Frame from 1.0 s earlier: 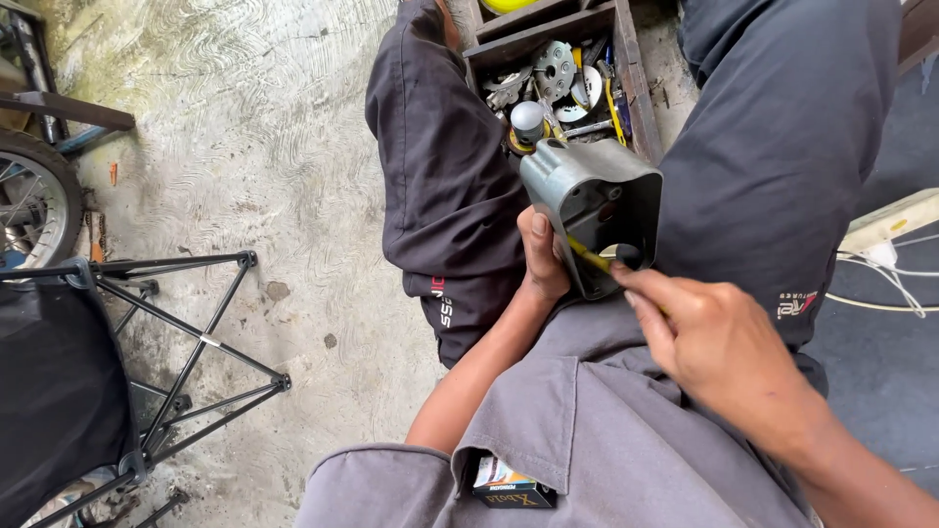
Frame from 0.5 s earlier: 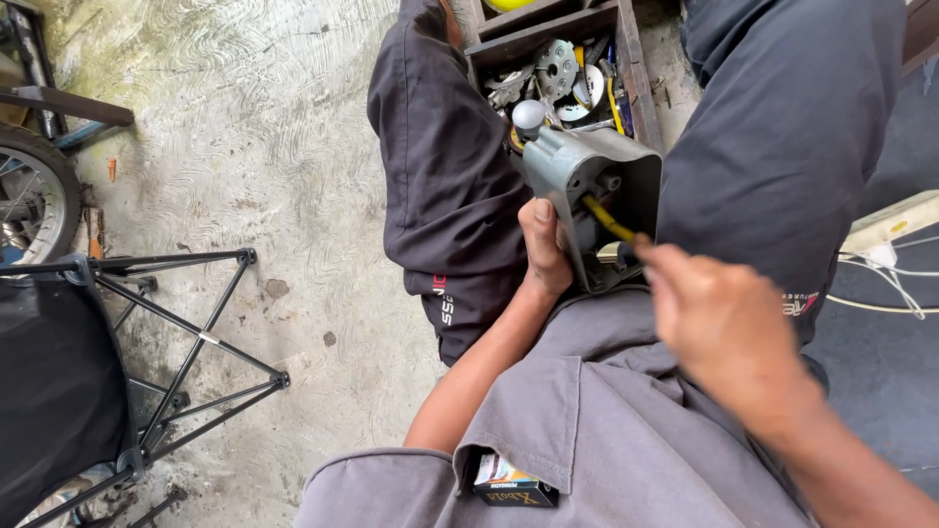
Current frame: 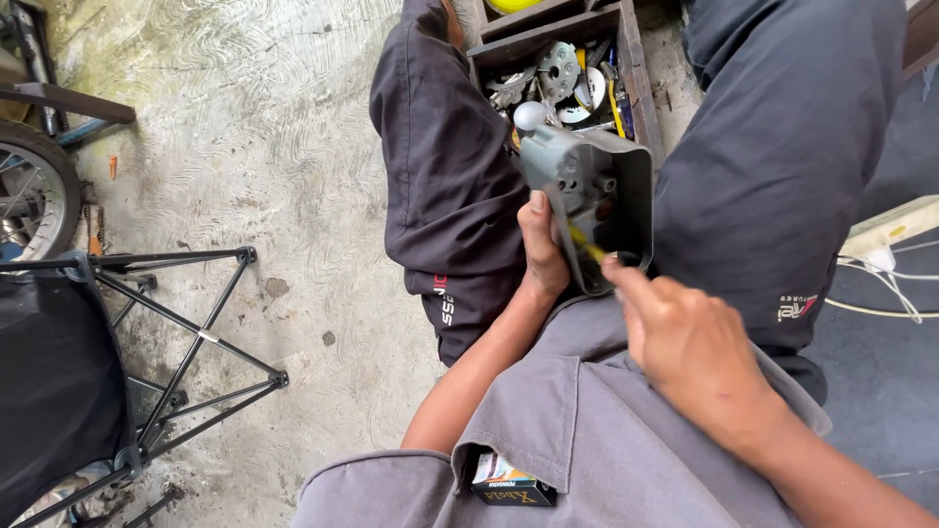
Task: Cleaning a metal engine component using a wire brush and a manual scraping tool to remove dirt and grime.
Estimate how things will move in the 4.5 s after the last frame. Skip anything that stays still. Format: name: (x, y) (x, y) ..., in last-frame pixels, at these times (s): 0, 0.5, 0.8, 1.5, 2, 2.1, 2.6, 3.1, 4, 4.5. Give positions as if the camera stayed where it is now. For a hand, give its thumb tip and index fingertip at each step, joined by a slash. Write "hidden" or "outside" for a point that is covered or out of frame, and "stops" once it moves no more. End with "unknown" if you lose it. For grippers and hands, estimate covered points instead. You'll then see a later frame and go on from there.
grey metal engine housing: (588, 205) (573, 210) (592, 215) (584, 223) (574, 210) (561, 207) (574, 207) (582, 197) (582, 202) (572, 172)
yellow-handled wire brush: (600, 257) (597, 284) (621, 296) (629, 280) (627, 272) (634, 278) (628, 280) (611, 280) (581, 236) (592, 233)
left hand: (535, 195)/(582, 206) (503, 193)/(558, 159) (548, 217)/(552, 242) (550, 281)/(558, 202) (537, 258)/(529, 229) (522, 248)/(534, 204) (534, 234)/(531, 243) (541, 208)/(560, 221) (525, 183)/(581, 147) (505, 157)/(561, 115)
right hand: (622, 303)/(609, 268) (636, 329)/(610, 288) (645, 320)/(622, 302) (653, 310)/(624, 285) (646, 295)/(617, 272) (674, 302)/(651, 280) (665, 309)/(637, 287) (634, 312)/(629, 306) (609, 266)/(593, 257) (622, 281)/(601, 242)

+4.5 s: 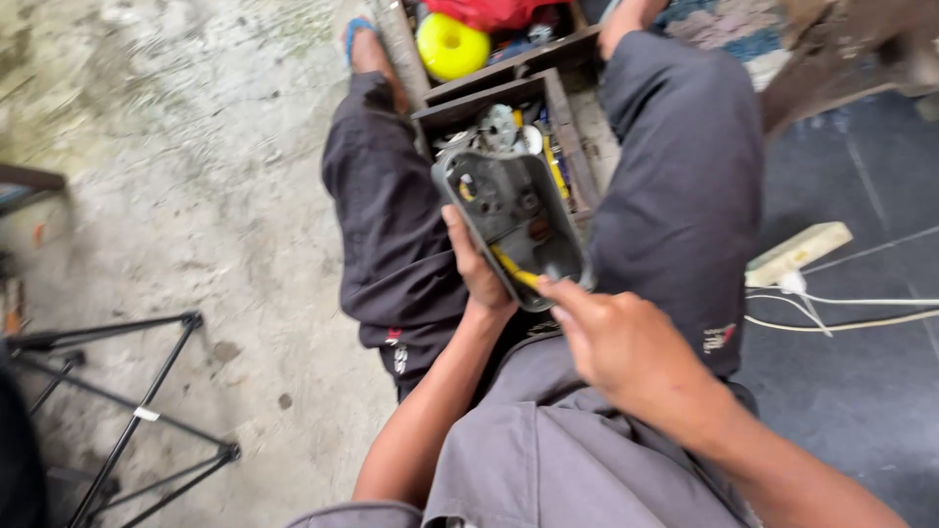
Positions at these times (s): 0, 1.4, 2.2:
grey metal engine housing: (511, 224) (563, 162) outside
yellow-handled wire brush: (531, 280) (567, 171) (630, 0)
left hand: (448, 214)/(496, 175) (491, 111)/(580, 127) outside
right hand: (562, 323)/(540, 288) (620, 238)/(589, 186) outside

